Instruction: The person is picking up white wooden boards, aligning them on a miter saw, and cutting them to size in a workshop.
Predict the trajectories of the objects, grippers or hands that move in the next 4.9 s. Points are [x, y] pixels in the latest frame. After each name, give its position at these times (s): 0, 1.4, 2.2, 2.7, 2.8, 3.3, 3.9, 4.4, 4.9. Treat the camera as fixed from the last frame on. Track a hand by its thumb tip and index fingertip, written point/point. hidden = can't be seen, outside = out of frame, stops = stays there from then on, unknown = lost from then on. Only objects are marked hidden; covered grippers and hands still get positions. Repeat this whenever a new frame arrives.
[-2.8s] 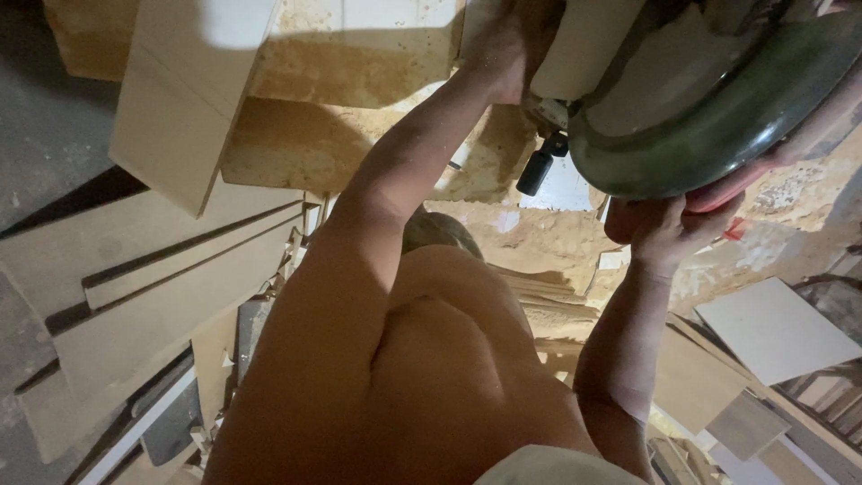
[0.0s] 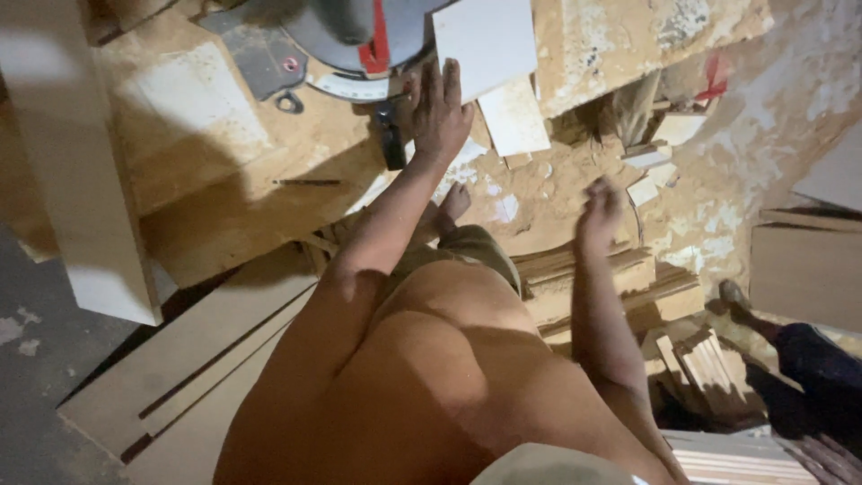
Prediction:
short white board piece: [485, 43] [631, 9] stops
left hand: [463, 102]/[450, 62] [655, 177]/[643, 153] [855, 11]/[846, 11] outside outside outside outside outside outside
right hand: [607, 186]/[610, 185] [693, 172]/[683, 181] outside outside outside outside outside outside outside

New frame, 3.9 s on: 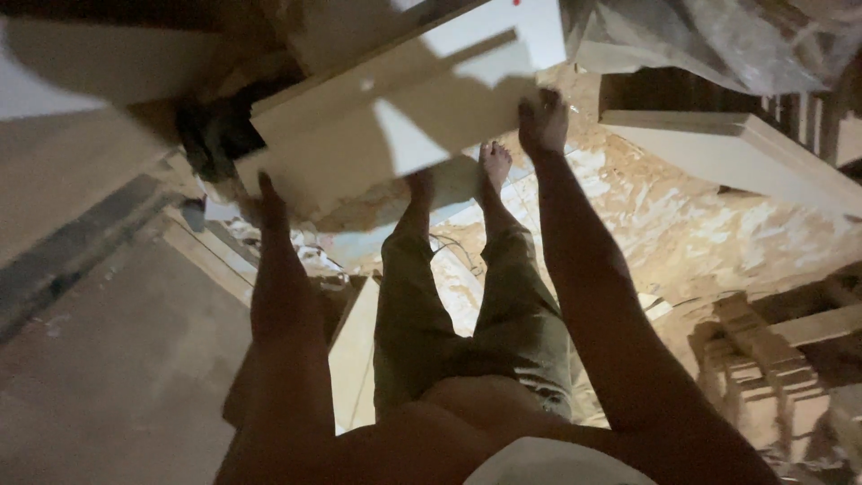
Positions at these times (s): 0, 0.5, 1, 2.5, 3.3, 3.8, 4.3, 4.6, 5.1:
long plain white board: [391, 135] [540, 334] [649, 455] outside outside outside outside outside outside
left hand: [260, 173]/[246, 182] [429, 271]/[412, 253] [716, 383]/[705, 343] outside outside outside outside outside outside
right hand: [523, 102]/[540, 98] [636, 426]/[636, 412] outside outside outside outside outside outside outside

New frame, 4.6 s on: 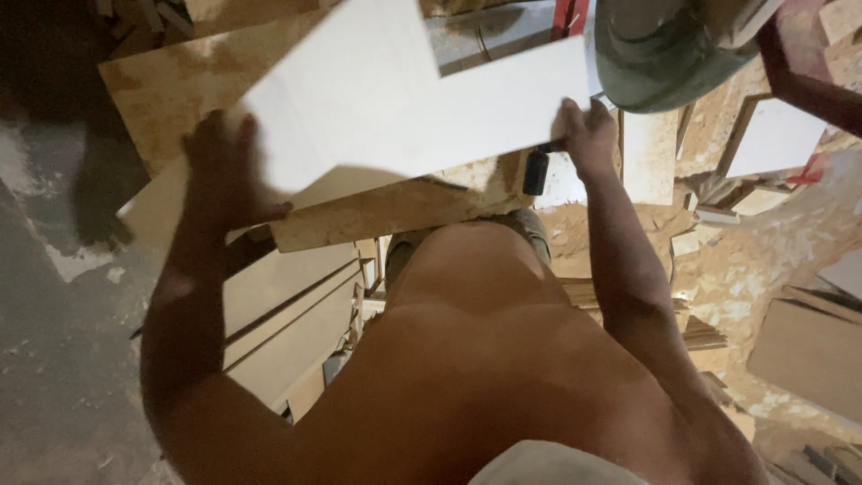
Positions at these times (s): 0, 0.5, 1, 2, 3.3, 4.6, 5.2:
long white board with pencil lines: [303, 121] [337, 136] [391, 121] [395, 92] [394, 89] [402, 88] [368, 98]
long plain white board: [451, 119] [496, 85] hidden hidden hidden hidden [355, 52]
left hand: [297, 204]/[253, 114] [332, 207]/[297, 131] [358, 128]/[366, 110] [277, 162]/[207, 131] [242, 163]/[209, 167] [297, 162]/[231, 101] [351, 166]/[372, 61]
right hand: [570, 98]/[582, 100] [531, 122]/[569, 70] [528, 123]/[577, 74] [532, 109]/[584, 65] [537, 110]/[554, 94] [537, 114]/[560, 93] [526, 149]/[538, 133]

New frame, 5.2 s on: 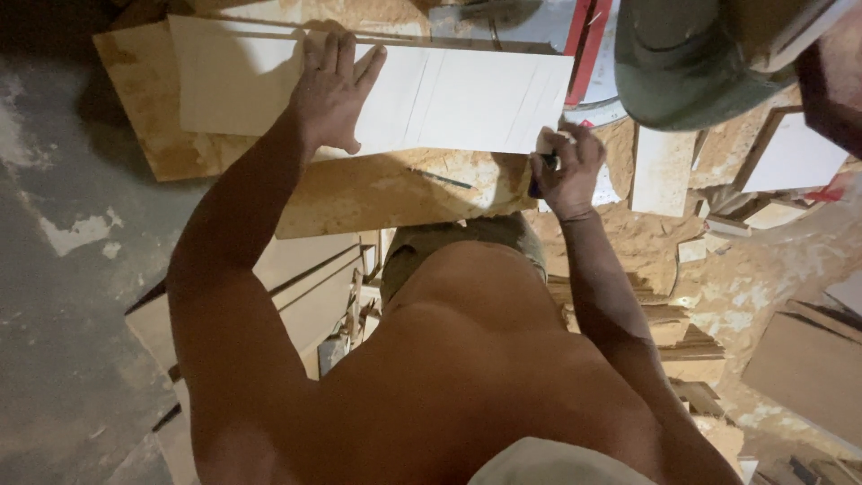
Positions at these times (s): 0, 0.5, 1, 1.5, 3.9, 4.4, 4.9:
miter saw head with green guard and red handle: [721, 61] [721, 61] [721, 61] [721, 61] [678, 130] [679, 125] [696, 112]
long white board with pencil lines: [374, 92] [351, 166] [333, 223] [348, 220] [350, 204] stops
long plain white board: [364, 40] [374, 77] [370, 83] [372, 88] [370, 99] hidden hidden
left hand: [355, 159]/[380, 51] [349, 210]/[360, 134] [341, 274]/[326, 198] [340, 260]/[348, 196] [464, 130]/[456, 46] unknown
right hand: [536, 153]/[549, 137] [489, 38]/[502, 27] [368, 111]/[361, 77] [517, 148]/[514, 130] [726, 158]/[758, 138] [713, 156]/[751, 122] [724, 158]/[763, 108]

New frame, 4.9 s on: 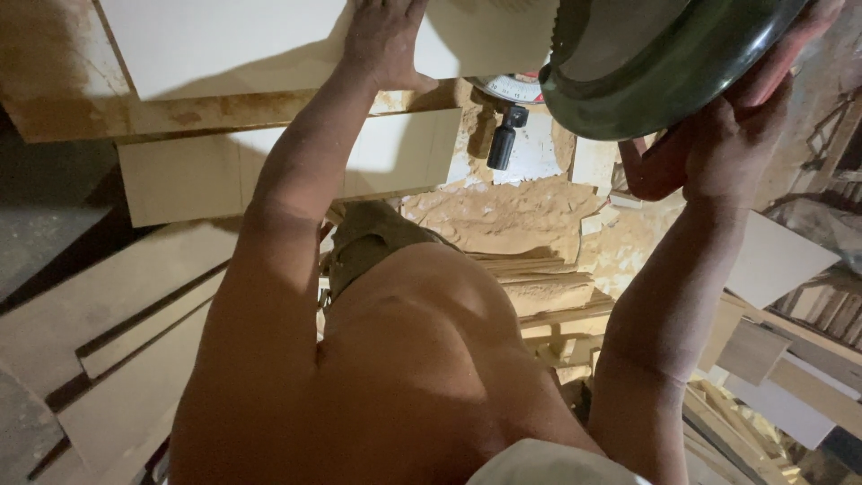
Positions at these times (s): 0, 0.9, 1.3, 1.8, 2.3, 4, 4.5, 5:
miter saw head with green guard and red handle: [673, 65] [670, 67] [666, 60] [655, 50] [650, 52] [673, 70] hidden hidden
long plain white board: hidden [333, 36] [330, 38] [328, 39] [327, 41] [332, 29] [363, 27] [412, 93]
right hand: [711, 102]/[749, 54] [695, 109]/[733, 61] [677, 115]/[713, 72] [665, 117]/[704, 77] [650, 119]/[696, 82] [693, 103]/[733, 65] unknown

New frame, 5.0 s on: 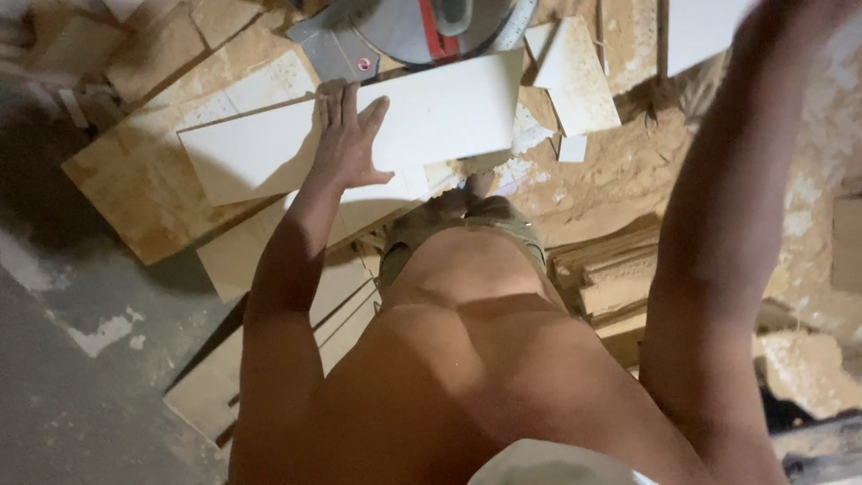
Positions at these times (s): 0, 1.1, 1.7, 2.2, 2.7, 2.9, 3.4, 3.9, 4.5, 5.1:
long white board with pencil lines: [337, 216] [336, 236] [263, 248] [106, 385] [266, 313] [297, 255] [330, 184] [327, 175] [342, 156] [298, 172]
long plain white board: [357, 128] [274, 238] [250, 233] [84, 365] [129, 372] [195, 264] [265, 154] [271, 146] [271, 129] [268, 160]
left hand: [391, 177]/[383, 97] [307, 251]/[266, 218] [304, 264]/[226, 227] [239, 300]/[183, 321] [125, 451]/[126, 462] [169, 347]/[176, 337] [230, 215]/[231, 207] [242, 200]/[247, 196] [218, 206]/[178, 245] [194, 227]/[181, 224]
right hand: [852, 28]/[843, 37] [425, 169]/[440, 158] [301, 262]/[295, 213] [148, 405]/[89, 359] [296, 287]/[241, 244] [360, 230]/[359, 147] [392, 147]/[442, 82] [391, 127]/[425, 71] [391, 94]/[417, 40] [406, 143]/[418, 93]

